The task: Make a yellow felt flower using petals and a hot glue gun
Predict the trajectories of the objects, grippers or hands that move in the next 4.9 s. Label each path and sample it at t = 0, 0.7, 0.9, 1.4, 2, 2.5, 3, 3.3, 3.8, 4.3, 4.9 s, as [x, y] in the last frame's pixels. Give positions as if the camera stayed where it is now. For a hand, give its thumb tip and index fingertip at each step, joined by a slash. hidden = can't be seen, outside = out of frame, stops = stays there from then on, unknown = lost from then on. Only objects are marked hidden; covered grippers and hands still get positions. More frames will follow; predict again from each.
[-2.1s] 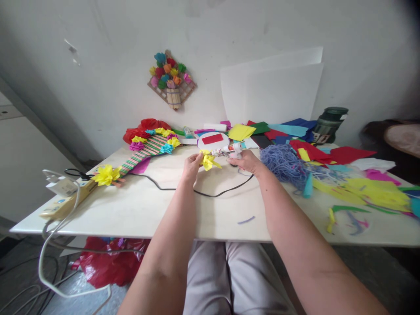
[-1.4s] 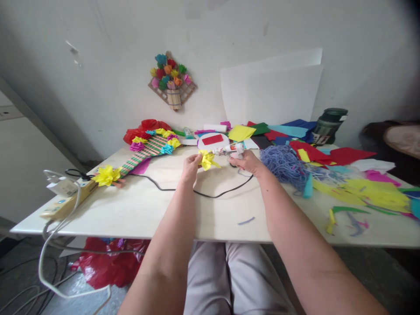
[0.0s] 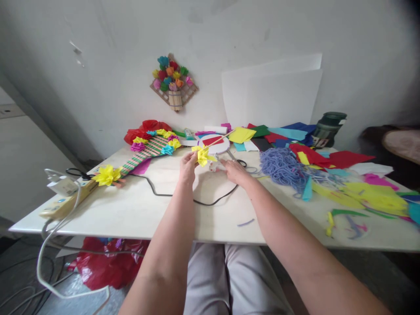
yellow felt flower: [203, 156] [211, 162] [214, 163] [216, 166] [217, 166] [216, 166] [214, 165] [212, 164] [210, 161] stops
thin wooden stick: [219, 139] [224, 155] [225, 156] hidden hidden hidden hidden hidden hidden [223, 156] [231, 161]
left hand: [198, 152]/[199, 152] [209, 156]/[208, 157] [211, 158]/[211, 158] [215, 160]/[214, 161] [214, 164]/[216, 161] [215, 164]/[215, 165] [211, 164]/[212, 164] [210, 163]/[211, 163] [207, 159]/[207, 160] stops
right hand: [226, 170]/[220, 160] [224, 159]/[224, 155] stops

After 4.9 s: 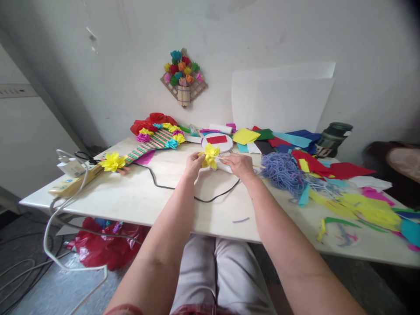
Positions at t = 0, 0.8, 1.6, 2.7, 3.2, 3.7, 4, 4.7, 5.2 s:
yellow felt flower: [211, 157] [206, 156] [218, 157] [222, 166] stops
thin wooden stick: [233, 160] [244, 160] [229, 150] [227, 153] [226, 152] [225, 152] [224, 152] stops
left hand: [208, 154]/[206, 155] [202, 155]/[202, 155] [212, 158]/[215, 157] [221, 163]/[221, 161] [221, 163]/[220, 162] [218, 162]/[218, 163] stops
right hand: [225, 160]/[222, 160] [227, 159]/[225, 159] [228, 153]/[232, 162] [227, 157]/[227, 163] [226, 157]/[226, 163] [225, 157]/[227, 163] [225, 157]/[226, 161] [221, 160]/[219, 155] [222, 160]/[222, 156]

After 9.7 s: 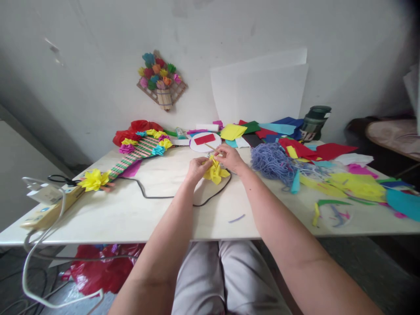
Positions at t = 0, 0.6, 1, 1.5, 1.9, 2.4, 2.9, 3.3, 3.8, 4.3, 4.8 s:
left hand: [213, 161]/[212, 164] [211, 162]/[210, 164] [212, 160]/[210, 162] [211, 161]/[208, 164] [212, 164]/[207, 165] [213, 166]/[208, 166] [212, 166]/[210, 167] [213, 167]/[214, 162] [214, 167]/[216, 163] [212, 169]/[215, 166] [209, 171]/[213, 166]

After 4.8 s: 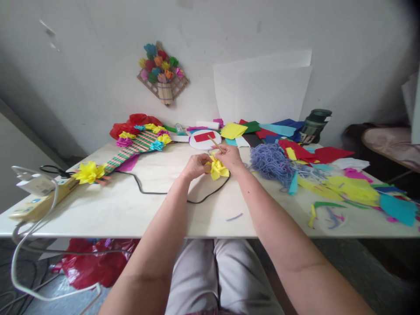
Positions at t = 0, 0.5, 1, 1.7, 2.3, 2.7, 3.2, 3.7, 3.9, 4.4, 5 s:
yellow felt flower: [218, 168] [218, 166] [217, 166] [211, 158] [210, 156] [211, 156] [212, 156] [212, 158] [212, 159] [212, 160] [216, 169]
left hand: [208, 169]/[212, 164] [212, 164]/[212, 162] [210, 161]/[210, 165] [208, 156]/[208, 160] [206, 156]/[207, 163] [208, 157]/[210, 161] [209, 157]/[209, 161] [210, 156]/[210, 160] [209, 157]/[208, 161] [207, 157]/[207, 161] [208, 164]/[207, 168]
right hand: [214, 155]/[211, 148] [215, 154]/[212, 147] [213, 156]/[211, 150] [215, 154]/[214, 153] [216, 153]/[216, 156] [215, 153]/[216, 156] [216, 154]/[217, 157] [215, 155]/[216, 157] [215, 157]/[216, 157] [214, 154]/[217, 158] [215, 155]/[212, 153]

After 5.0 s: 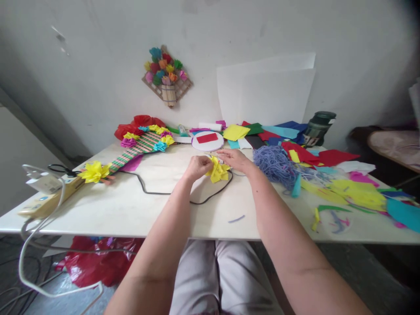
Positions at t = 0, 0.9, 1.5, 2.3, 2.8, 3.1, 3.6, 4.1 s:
thin wooden stick: [219, 153] [213, 158] [213, 156] [212, 157] stops

